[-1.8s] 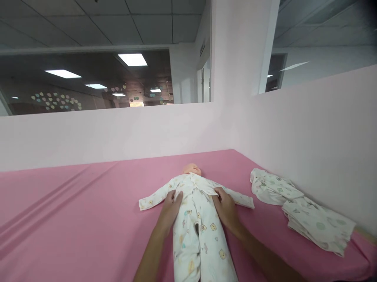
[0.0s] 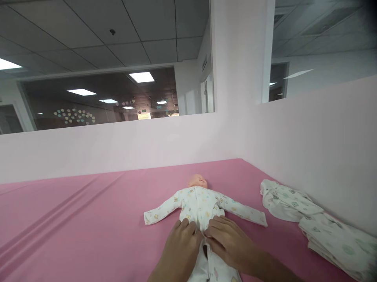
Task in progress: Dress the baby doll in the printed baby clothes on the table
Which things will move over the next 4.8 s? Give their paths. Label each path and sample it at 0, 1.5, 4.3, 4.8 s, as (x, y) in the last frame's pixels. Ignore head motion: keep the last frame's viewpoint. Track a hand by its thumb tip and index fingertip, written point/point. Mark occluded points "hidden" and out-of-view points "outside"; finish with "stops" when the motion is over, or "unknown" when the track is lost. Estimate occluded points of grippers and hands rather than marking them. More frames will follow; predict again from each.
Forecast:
left hand: (191, 240)/(198, 248) (195, 191)/(199, 190) unknown
right hand: (211, 237)/(211, 246) (199, 187)/(197, 189) (208, 198)/(209, 201) (208, 195)/(208, 198)

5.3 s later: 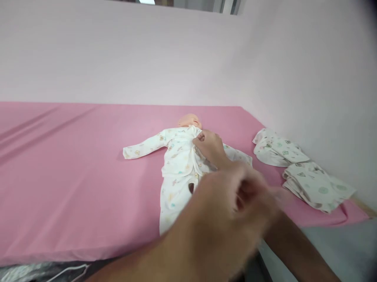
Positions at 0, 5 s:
white baby shirt with colorful animal print: (186, 153) (182, 146)
right hand: (198, 141)/(199, 144) (184, 149)/(186, 147)

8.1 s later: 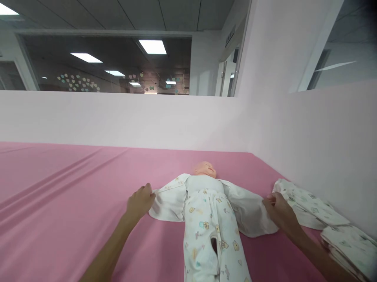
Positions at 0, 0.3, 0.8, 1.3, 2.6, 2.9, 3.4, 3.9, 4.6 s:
baby doll: (207, 218) (207, 218) (204, 213) (212, 213) (210, 217) (209, 214) (211, 213) (208, 210) (210, 210)
white baby shirt with colorful animal print: (176, 201) (177, 212) (175, 207) (178, 206) (172, 209) (239, 202) (241, 204) (243, 204) (246, 209)
left hand: (150, 194)/(150, 197) (183, 185)/(181, 179) (171, 185)/(172, 185) (163, 187)/(163, 190) (162, 179)/(159, 187) (148, 177)/(148, 178) (231, 183)/(229, 187) (231, 187)/(232, 183) (235, 192)/(234, 190)
right hand: (266, 200)/(268, 200) (213, 189)/(211, 181) (186, 195)/(181, 179) (193, 187)/(189, 176) (177, 194)/(170, 184) (253, 188)/(249, 188) (265, 198)/(264, 204) (267, 198)/(261, 196) (250, 188)/(254, 186)

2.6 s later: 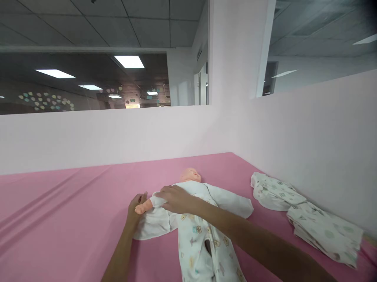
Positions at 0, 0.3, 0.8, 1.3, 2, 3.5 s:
white baby shirt with colorful animal print: (160, 222) (220, 202) (224, 203) (226, 203) (227, 207) (228, 206)
left hand: (147, 194)/(145, 202) (132, 195)/(133, 195) (211, 185)/(210, 189) (212, 189)/(213, 185) (216, 193)/(216, 192) (227, 188)/(224, 182)
right hand: (162, 206)/(155, 198) (230, 187)/(228, 187) (243, 193)/(244, 199) (244, 192)/(241, 192) (229, 186)/(232, 184) (244, 194)/(245, 197)

